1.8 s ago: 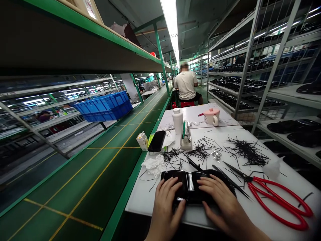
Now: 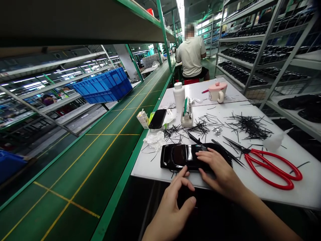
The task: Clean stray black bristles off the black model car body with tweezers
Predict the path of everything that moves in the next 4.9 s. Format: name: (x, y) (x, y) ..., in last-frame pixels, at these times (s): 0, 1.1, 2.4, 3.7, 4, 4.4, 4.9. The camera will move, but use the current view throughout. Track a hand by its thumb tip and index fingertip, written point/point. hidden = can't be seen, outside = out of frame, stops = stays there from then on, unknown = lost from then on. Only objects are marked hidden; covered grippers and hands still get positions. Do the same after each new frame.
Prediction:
black tweezers: (229, 153) (229, 153) (229, 153) (199, 159) (198, 153) (196, 146) (193, 147)
left hand: (194, 198)/(193, 194) (191, 190)/(189, 187) (186, 166)/(171, 149) (179, 160)/(168, 142) (178, 161)/(168, 142) (178, 162)/(165, 142) (176, 161)/(170, 147)
right hand: (202, 168)/(197, 160) (203, 169)/(197, 161) (251, 155)/(245, 151) (188, 157)/(186, 159) (187, 154)/(187, 156) (186, 151)/(186, 152) (185, 154)/(185, 154)

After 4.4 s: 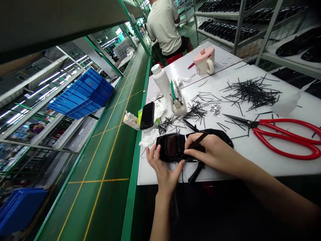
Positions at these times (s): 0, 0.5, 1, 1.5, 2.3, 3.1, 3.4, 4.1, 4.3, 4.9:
black tweezers: (196, 143) (192, 145) (226, 142) (237, 129) (242, 145) stops
left hand: (181, 160)/(159, 146) (178, 160)/(166, 152) (178, 160)/(180, 159) (177, 161)/(179, 162) (176, 166)/(178, 169) (183, 172)/(189, 174) (183, 171)/(189, 175) (180, 169)/(183, 172) (180, 170)/(184, 176) (185, 166)/(175, 171)
right hand: (185, 150)/(186, 151) (185, 155)/(186, 154) (209, 154)/(213, 155) (245, 136)/(251, 137) (213, 113)/(212, 116) (210, 128)/(213, 129) (192, 158)/(194, 161) (177, 174)/(181, 175) (180, 179)/(183, 182) (187, 166)/(196, 167)

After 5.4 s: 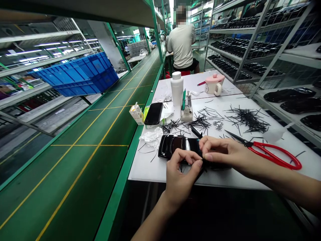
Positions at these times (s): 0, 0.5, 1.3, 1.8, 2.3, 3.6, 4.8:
left hand: (200, 162)/(190, 166) (201, 161)/(190, 167) (201, 162)/(190, 169) (200, 162)/(189, 168) (201, 163)/(193, 167) (184, 158)/(184, 162) (184, 161)/(182, 161)
right hand: (203, 156)/(206, 162) (202, 156)/(208, 162) (202, 158)/(210, 164) (204, 161)/(207, 162) (206, 160)/(205, 162) (196, 158)/(186, 156) (202, 165)/(196, 167)

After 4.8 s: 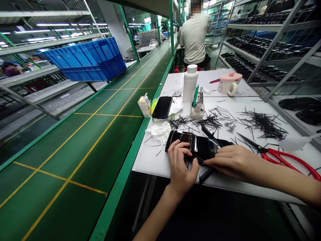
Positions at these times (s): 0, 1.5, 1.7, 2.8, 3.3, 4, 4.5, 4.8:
red-handled scissors: (275, 155) (275, 155) (275, 155) (283, 161) (247, 176) (249, 176) (267, 168) (277, 163)
left hand: (193, 158)/(191, 158) (203, 161)/(206, 158) (203, 159)/(201, 162) (197, 153)/(191, 162) (201, 154)/(194, 163) (202, 155)/(194, 164) (193, 154)/(190, 164) (190, 153)/(187, 162)
right hand: (213, 165)/(205, 166) (212, 159)/(207, 162) (211, 157)/(207, 160) (276, 179)/(278, 155) (243, 185)/(238, 165) (248, 183)/(245, 165) unknown

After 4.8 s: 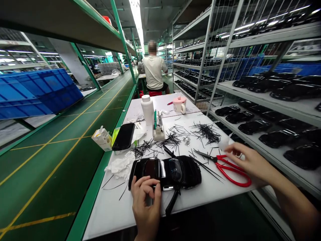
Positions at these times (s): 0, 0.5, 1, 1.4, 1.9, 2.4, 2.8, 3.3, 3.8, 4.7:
translucent squeeze bottle with nozzle: (225, 143) (218, 146) (188, 186) (185, 189) (185, 189) (184, 189) (186, 190) (220, 164) (227, 142) (230, 147)
left hand: (156, 186)/(154, 199) (155, 189)/(153, 202) (155, 193)/(153, 206) (154, 196)/(152, 208) (154, 197)/(153, 208) (154, 197)/(153, 208) (154, 196)/(153, 209) (154, 195)/(153, 207) (156, 189)/(152, 204) (163, 185)/(158, 199)
right hand: (226, 153)/(227, 151) (213, 149)/(215, 143) (175, 183)/(176, 191) (172, 185)/(174, 192) (171, 186)/(174, 192) (171, 186)/(173, 192) (173, 185)/(175, 192) (202, 159)/(200, 149) (224, 143)/(225, 141) (194, 176)/(194, 172)

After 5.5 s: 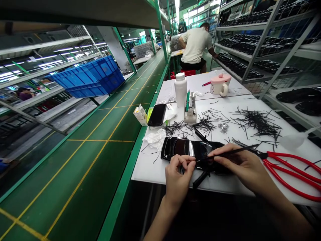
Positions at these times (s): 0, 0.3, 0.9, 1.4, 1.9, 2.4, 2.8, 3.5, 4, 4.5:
black tweezers: (228, 153) (230, 156) (221, 169) (225, 170) (222, 171) (216, 169) (206, 168) (209, 164) (214, 163) (204, 163)
left hand: (191, 162)/(185, 171) (185, 163)/(182, 165) (188, 162)/(184, 160) (188, 162)/(184, 160) stops
right hand: (214, 159)/(214, 157) (216, 165)/(212, 163) (212, 170)/(205, 171) (212, 171)/(205, 170) (210, 171)/(204, 171) (207, 170)/(201, 170) (201, 167)/(198, 171) (201, 165)/(201, 167) (202, 166)/(201, 166) (197, 164)/(196, 167)

